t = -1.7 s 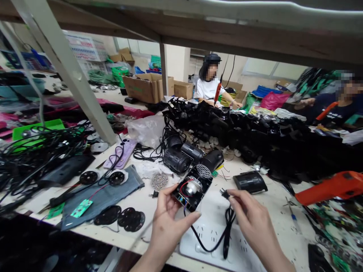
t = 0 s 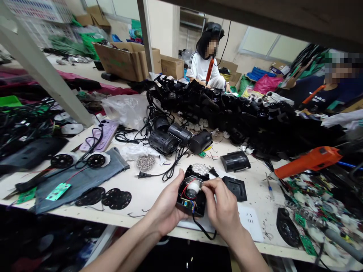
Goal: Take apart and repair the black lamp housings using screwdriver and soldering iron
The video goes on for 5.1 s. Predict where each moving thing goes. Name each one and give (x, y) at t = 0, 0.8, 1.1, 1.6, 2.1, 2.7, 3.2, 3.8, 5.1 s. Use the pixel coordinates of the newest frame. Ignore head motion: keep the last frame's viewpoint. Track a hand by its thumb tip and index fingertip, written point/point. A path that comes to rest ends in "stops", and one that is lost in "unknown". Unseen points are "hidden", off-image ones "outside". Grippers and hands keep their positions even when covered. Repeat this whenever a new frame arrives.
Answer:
black power cord with plug: (211, 236) (211, 236) (211, 237) (212, 237) (211, 238) (213, 239) (213, 238) (212, 237) (217, 222)
left hand: (183, 168)/(200, 181) (183, 169)/(197, 185) (183, 169)/(197, 186) (184, 171)/(198, 186) (185, 170)/(199, 186) (186, 173)/(200, 186) (187, 175)/(202, 189) stops

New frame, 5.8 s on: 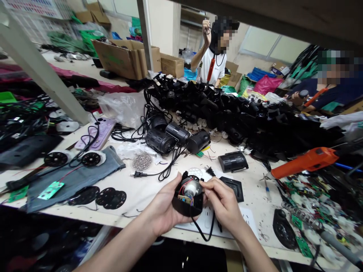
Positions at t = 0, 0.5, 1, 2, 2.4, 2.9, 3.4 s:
open black lamp housing with lens: (190, 194) (189, 193) (185, 196) (178, 190) (178, 197) (227, 240) (221, 249)
motor and LED disc assembly: (191, 190) (191, 191) (184, 198) (179, 195) (177, 201) (225, 251) (219, 256)
black power cord with plug: (212, 226) (211, 228) (214, 186) (216, 200) (218, 198) (278, 269) outside
right hand: (207, 188)/(199, 190) (203, 192)/(199, 192) (195, 206)/(190, 208) (216, 176)/(214, 174) (221, 173)/(218, 168) (273, 235)/(259, 228) (270, 230)/(256, 232)

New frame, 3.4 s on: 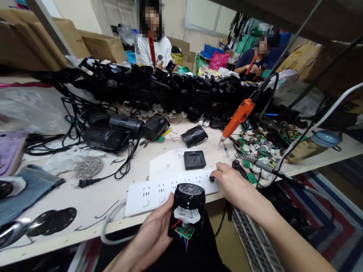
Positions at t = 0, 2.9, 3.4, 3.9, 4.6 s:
open black lamp housing with lens: (188, 210) hidden (171, 224) (153, 186) (134, 148)
motor and LED disc assembly: (187, 216) hidden (171, 221) (154, 187) (135, 150)
black power cord with plug: (228, 207) (214, 199) (211, 177) (209, 178) (207, 147)
right hand: (225, 178)/(216, 184) (213, 178)/(211, 178) (212, 177)/(213, 175) (213, 179)/(209, 176) (212, 125)/(211, 131)

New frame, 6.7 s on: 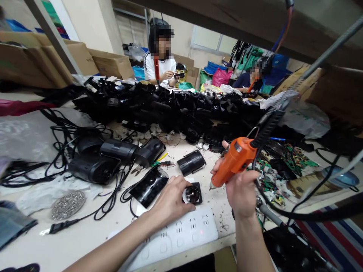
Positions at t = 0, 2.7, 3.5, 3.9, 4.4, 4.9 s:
orange electric screwdriver: (234, 161) (214, 176) (214, 177) (213, 176) (211, 176) (210, 178)
left hand: (195, 207)/(194, 189) (192, 207)/(196, 195) (193, 209)/(195, 197) (193, 211)/(196, 194) (152, 171)/(156, 174) (144, 168)/(143, 168)
right hand: (260, 170)/(223, 149) (236, 186)/(196, 177) (222, 181)/(193, 168) (232, 179)/(194, 168) (231, 178)/(193, 166) (234, 186)/(193, 169)

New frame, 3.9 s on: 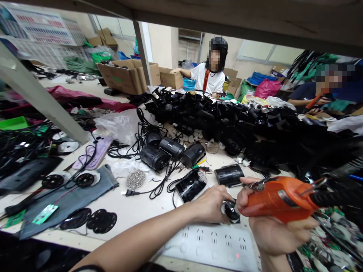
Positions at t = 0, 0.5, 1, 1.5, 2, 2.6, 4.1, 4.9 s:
yellow-handled pliers: (200, 162) (200, 162) (200, 162) (201, 166) (179, 173) (163, 182) (217, 262) (205, 209)
black lamp housing shell: (193, 155) (193, 155) (193, 155) (193, 155) (189, 162) (187, 166) stops
left hand: (230, 227)/(234, 210) (194, 172)/(196, 176) (186, 167)/(185, 167) (182, 168)/(186, 162) (170, 162)/(172, 160) (163, 185)/(168, 175) (196, 259)/(215, 237) (196, 211)/(204, 198)
right hand: (310, 212)/(250, 184) (311, 210)/(251, 181) (321, 222)/(251, 184) (326, 224)/(253, 185) (316, 213)/(256, 184) (309, 211)/(253, 183) (324, 219)/(246, 185) (332, 221)/(251, 178)

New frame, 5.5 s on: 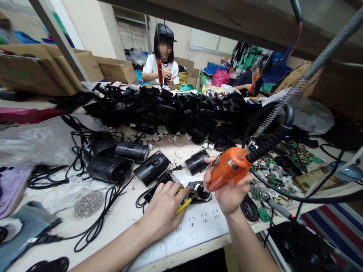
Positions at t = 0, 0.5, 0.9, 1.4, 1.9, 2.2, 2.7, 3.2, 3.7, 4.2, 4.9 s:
orange electric screwdriver: (229, 168) (231, 168) (228, 169) (236, 170) (238, 168) (241, 167) (237, 167) (238, 169) (241, 168) (239, 169) (242, 171)
yellow-handled pliers: (185, 199) (186, 198) (189, 199) (192, 206) (190, 199) (195, 197) (195, 195) (195, 195) (172, 197) (110, 226) (135, 214)
left hand: (183, 206)/(189, 190) (176, 207)/(189, 188) (180, 204)/(190, 188) (183, 214)/(191, 191) (181, 209)/(190, 188) (187, 206)/(194, 187) (184, 207)/(195, 186) (186, 203)/(194, 185) (160, 201)/(171, 183) (117, 225)/(110, 213) (212, 199)/(207, 187)
right hand: (247, 172)/(207, 163) (252, 172)/(208, 164) (252, 179)/(209, 170) (260, 179)/(213, 163) (262, 176)/(215, 162) (267, 174)/(218, 161) (263, 177)/(214, 164) (264, 176)/(217, 165) (265, 175)/(218, 164) (259, 175)/(221, 162) (268, 180)/(222, 166)

